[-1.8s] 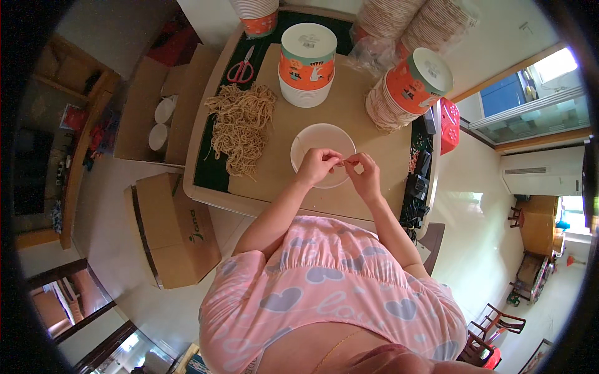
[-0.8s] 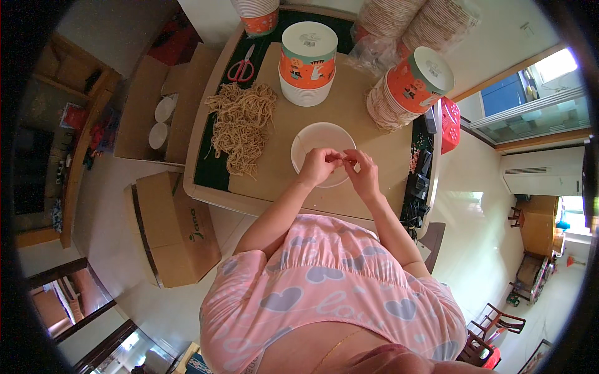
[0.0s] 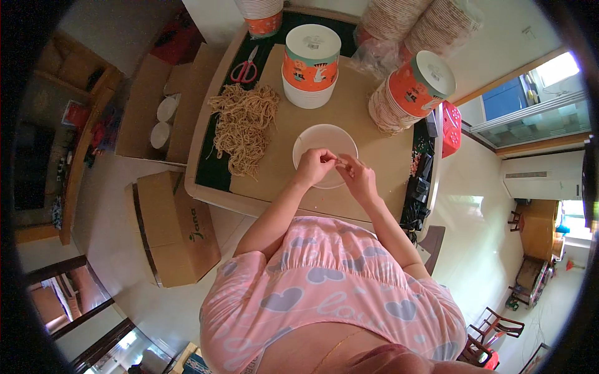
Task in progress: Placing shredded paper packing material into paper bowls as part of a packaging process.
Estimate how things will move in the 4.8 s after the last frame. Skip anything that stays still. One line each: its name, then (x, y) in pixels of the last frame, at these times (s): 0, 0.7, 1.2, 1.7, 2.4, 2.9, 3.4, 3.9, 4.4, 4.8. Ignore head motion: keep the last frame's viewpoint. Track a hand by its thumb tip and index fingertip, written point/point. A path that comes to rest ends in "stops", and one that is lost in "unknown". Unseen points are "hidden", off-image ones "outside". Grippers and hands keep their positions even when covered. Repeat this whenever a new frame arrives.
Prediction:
orange printed paper bowl: (325, 155) (323, 155) (325, 157) (325, 158) (326, 173) (331, 166) (322, 165) (332, 178) (421, 52) (432, 70)
piece of tan twine: (338, 161) (338, 163) (336, 159) (340, 156) (350, 163) (348, 162) (328, 137) hidden hidden hidden
left hand: (335, 161)/(334, 160) (334, 158)/(333, 158) (333, 156)/(331, 156) (335, 154)/(333, 154) (344, 163)/(341, 163) (334, 163)/(334, 168) (307, 141)/(308, 139) (300, 170)/(303, 172) (386, 62)/(401, 31) (435, 89)/(445, 68)
right hand: (342, 168)/(343, 159) (341, 166)/(342, 162) (343, 165)/(343, 163) (344, 160)/(346, 157) (355, 166)/(357, 163) (366, 166)/(368, 164) (353, 141)/(351, 138) (342, 157)/(340, 162) (458, 76)/(456, 57) (443, 70)/(439, 64)

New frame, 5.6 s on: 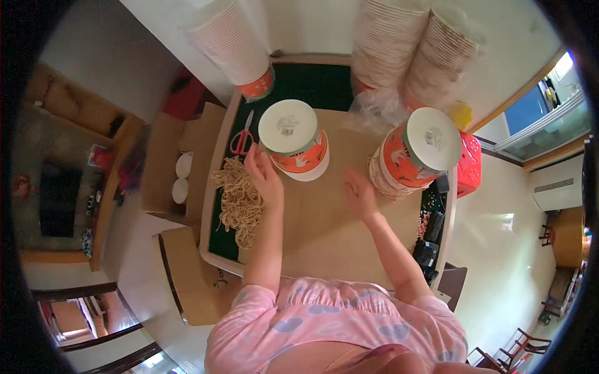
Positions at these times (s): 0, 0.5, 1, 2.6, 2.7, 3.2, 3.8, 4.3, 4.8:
orange printed paper bowl: (292, 135) (282, 115) (275, 138) (310, 273) stops
orange printed paper bowl: hidden (284, 162) (282, 200) (387, 221) (375, 217) (358, 213) (354, 217) stops
left hand: (267, 155)/(259, 145) (242, 131)/(246, 121) (224, 204)/(224, 168) (277, 280)/(274, 273) (278, 270)/(276, 264) (264, 243)/(262, 244) (248, 231)/(246, 232) (240, 208)/(237, 211) (199, 236)/(204, 235)
right hand: (347, 187)/(347, 170) (314, 165)/(318, 129) (360, 178)/(363, 173) (416, 224)/(424, 213) (402, 224)/(410, 213) (386, 219)/(394, 209) (404, 247)/(404, 239) (405, 254)/(404, 248) (368, 271)/(369, 262)

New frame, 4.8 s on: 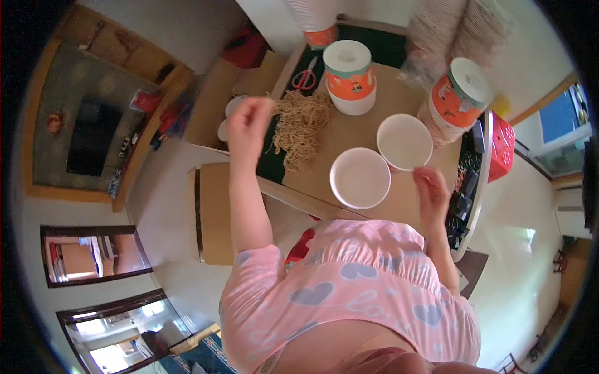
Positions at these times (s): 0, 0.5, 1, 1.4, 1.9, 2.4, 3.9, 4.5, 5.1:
orange printed paper bowl: (359, 178) (359, 178) (359, 178) (359, 178) (359, 178) (359, 178) (355, 162) stops
piece of tan twine: (279, 105) (366, 215) (396, 225) (380, 197) (377, 195) (381, 194) (375, 186) (373, 182) (371, 183)
left hand: (270, 109)/(273, 111) (347, 211)/(346, 208) (369, 208)/(367, 207) (374, 199)/(373, 199) (371, 194)/(372, 194) (379, 186)/(375, 194) (361, 183)/(361, 177) (365, 181)/(365, 177) (367, 183)/(367, 178)
right hand: (416, 181)/(418, 169) (387, 216)/(385, 214) (422, 250)/(422, 249) (383, 206)/(383, 194) (382, 197)/(383, 197) (385, 196)/(385, 194) (370, 197)/(371, 190) (377, 186)/(379, 183) (373, 186)/(375, 182)

